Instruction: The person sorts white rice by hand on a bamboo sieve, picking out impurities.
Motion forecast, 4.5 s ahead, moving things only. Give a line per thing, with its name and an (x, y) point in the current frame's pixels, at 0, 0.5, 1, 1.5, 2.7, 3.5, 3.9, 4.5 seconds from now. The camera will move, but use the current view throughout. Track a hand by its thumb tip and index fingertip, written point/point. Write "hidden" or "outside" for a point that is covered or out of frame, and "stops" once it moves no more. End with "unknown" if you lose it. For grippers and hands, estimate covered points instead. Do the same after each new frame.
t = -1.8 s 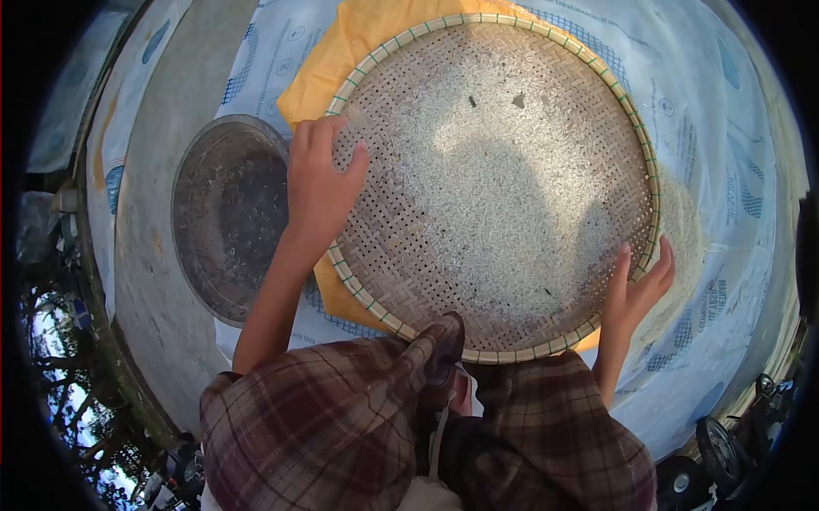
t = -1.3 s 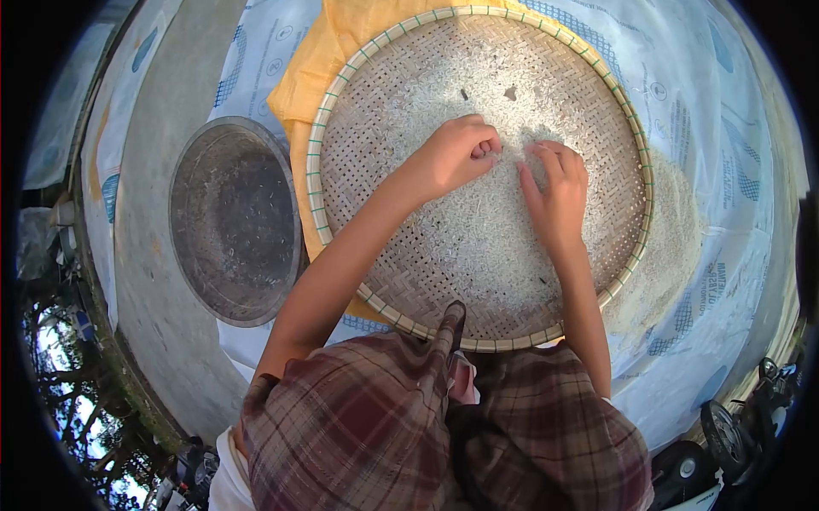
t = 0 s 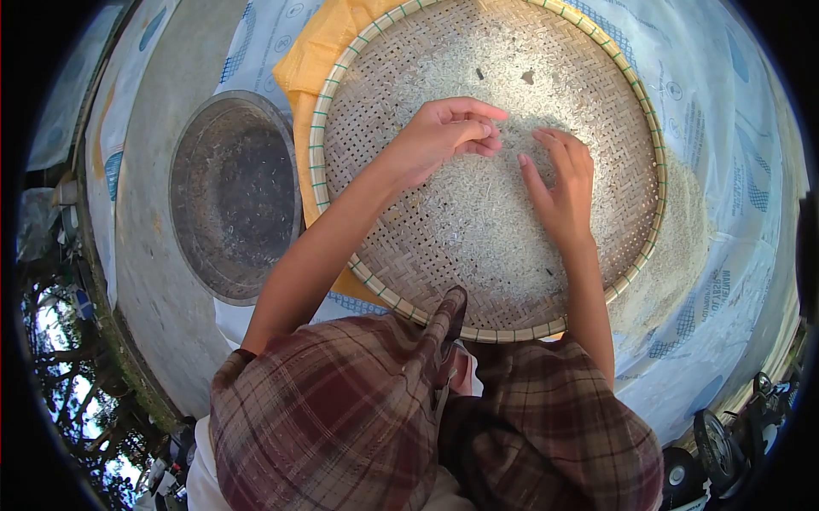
left hand: (488, 128)/(503, 121) (488, 118)/(501, 117) (498, 132)/(498, 120) (507, 131)/(503, 124) (487, 124)/(483, 119) (491, 144)/(486, 137) (490, 159)/(494, 152) (504, 165)/(504, 159)
right hand: (521, 162)/(536, 136) (527, 155)/(539, 131) (526, 158)/(539, 132) (526, 159)/(541, 132) (525, 162)/(532, 136) (510, 176)/(511, 152) (514, 173)/(517, 154) (520, 167)/(522, 152)

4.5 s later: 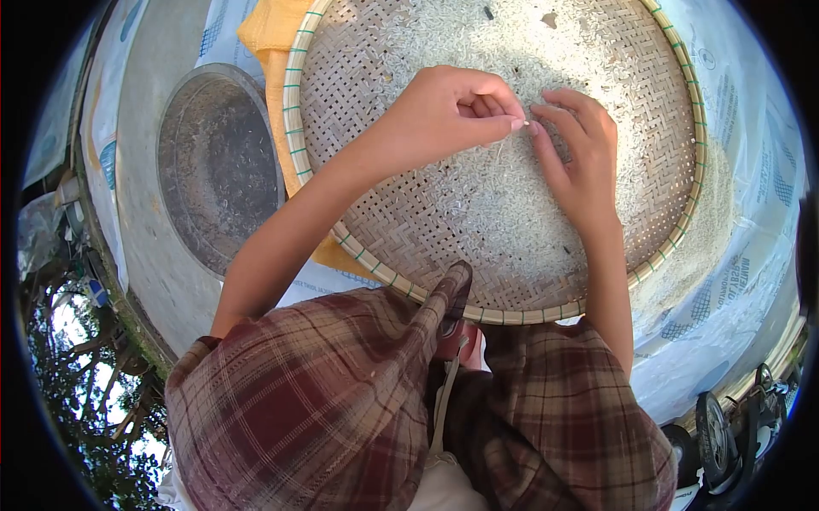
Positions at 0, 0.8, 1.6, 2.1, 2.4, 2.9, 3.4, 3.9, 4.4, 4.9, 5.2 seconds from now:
left hand: (516, 129)/(516, 120) (511, 139)/(507, 132) (508, 139)/(509, 126) (475, 89)/(483, 92) (477, 118)/(477, 130) (486, 164)/(488, 151) (357, 72)/(369, 80) (356, 92)/(369, 91) (220, 91)/(227, 89) (214, 112)/(204, 102) (354, 100)/(356, 86)
right hand: (535, 129)/(538, 112) (536, 133)/(534, 118) (548, 126)/(550, 116) (556, 120)/(561, 116) (548, 126)/(561, 113) (532, 143)/(543, 117) (503, 161)/(520, 121) (523, 137)/(529, 112) (530, 134)/(530, 113) (485, 169)/(495, 102) (471, 183)/(469, 120)

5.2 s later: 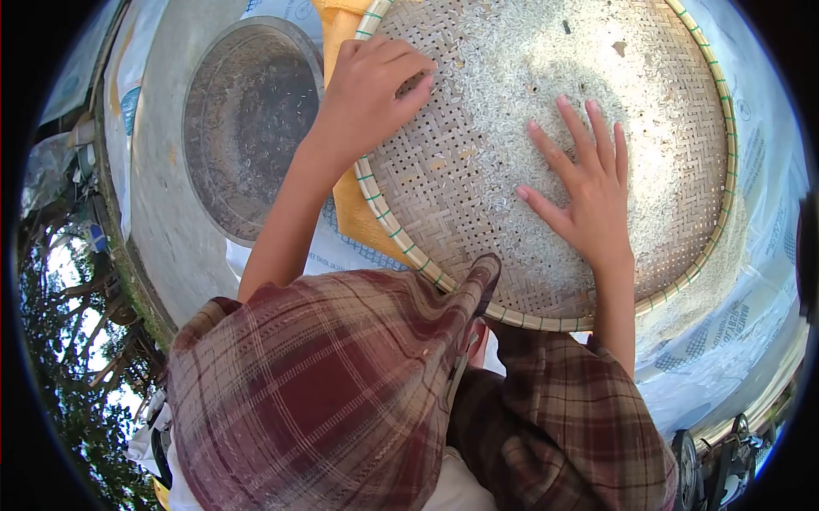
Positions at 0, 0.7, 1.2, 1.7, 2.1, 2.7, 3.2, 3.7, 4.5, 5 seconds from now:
left hand: (423, 80)/(428, 67) (420, 56)/(417, 44) (428, 37)/(419, 36) (259, 95)/(254, 95) (324, 32)/(320, 18) (450, 68)/(449, 59) (452, 57)/(452, 39) (448, 51)/(445, 43) (367, 25)/(369, 27) (290, 65)/(283, 51)
right hand: (523, 185)/(534, 125) (506, 170)/(521, 102) (474, 148)/(488, 85) (514, 145)/(536, 87) (527, 112)/(566, 53) (493, 135)/(516, 77) (530, 118)/(552, 78) unknown

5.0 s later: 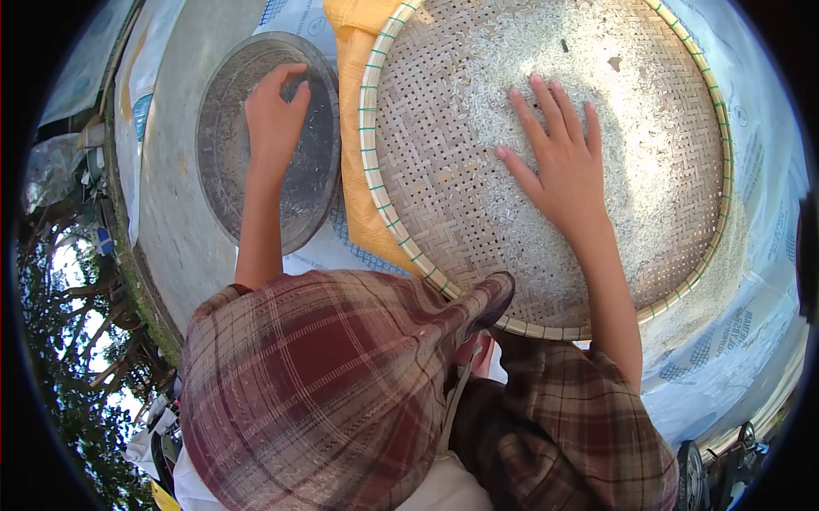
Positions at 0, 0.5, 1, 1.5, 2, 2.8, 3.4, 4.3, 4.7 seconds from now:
round bamboo sieve with rice: (545, 161) (545, 161) (545, 161) (545, 161) (545, 161) (545, 161) (545, 161) (535, 132) (549, 141)
left hand: (305, 80)/(299, 66) (452, 78)/(446, 72) (455, 67)/(450, 60) (464, 72)/(459, 63) (461, 67)/(457, 67) (400, 20)/(383, 1) (548, 174)/(567, 134) (353, 45)/(338, 40) (369, 44)/(355, 30)

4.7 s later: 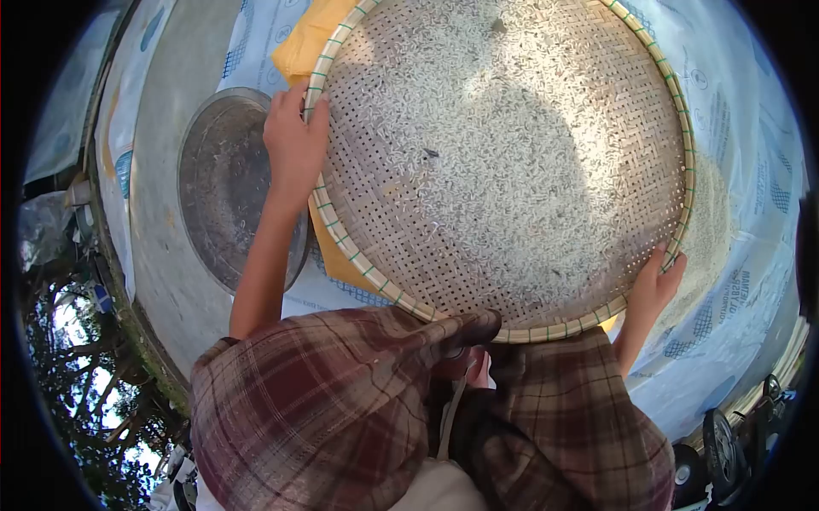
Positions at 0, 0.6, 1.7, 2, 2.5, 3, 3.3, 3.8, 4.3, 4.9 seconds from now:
left hand: (316, 91)/(302, 80) (344, 93)/(330, 79) (504, 121)/(504, 108) (539, 107)/(539, 93) (553, 104)/(548, 99) (540, 98)/(538, 88) (536, 79)/(538, 83) (522, 74)/(527, 71) (529, 85)/(529, 78) (527, 85)/(521, 79)
right hand: (665, 241)/(665, 245) (675, 245)/(672, 247) (521, 152)/(537, 107) (544, 145)/(568, 106) (577, 121)/(577, 100) (581, 118)/(582, 105) (594, 107)/(593, 94) (583, 104)/(584, 96) stops

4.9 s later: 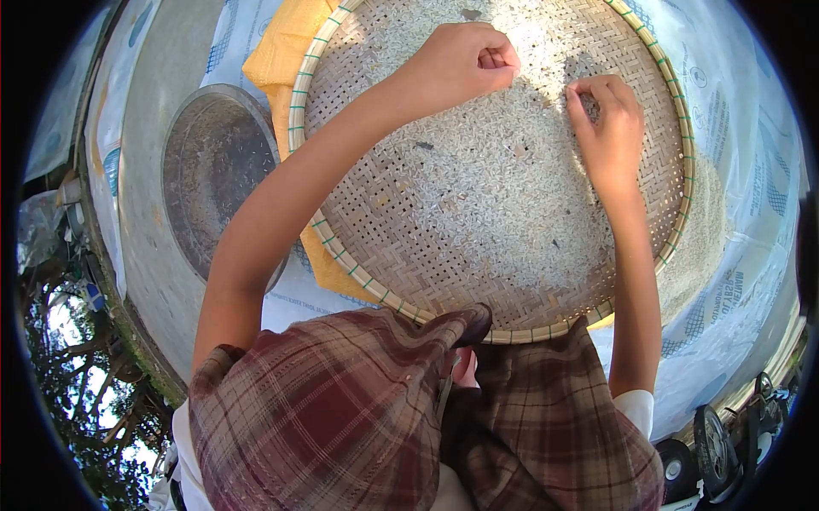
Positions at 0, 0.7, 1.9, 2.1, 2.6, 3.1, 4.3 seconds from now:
left hand: (515, 79)/(509, 71) (521, 75)/(517, 65) (530, 105)/(526, 97) (526, 102)/(525, 104) (484, 106)/(485, 101) (508, 131)/(509, 117) (507, 119)/(495, 148)
right hand: (572, 95)/(575, 91) (571, 94)/(573, 85) (570, 153)/(564, 140) (566, 155)/(562, 140) (562, 160)/(559, 146) (553, 166)/(548, 144) (557, 164)/(558, 152)

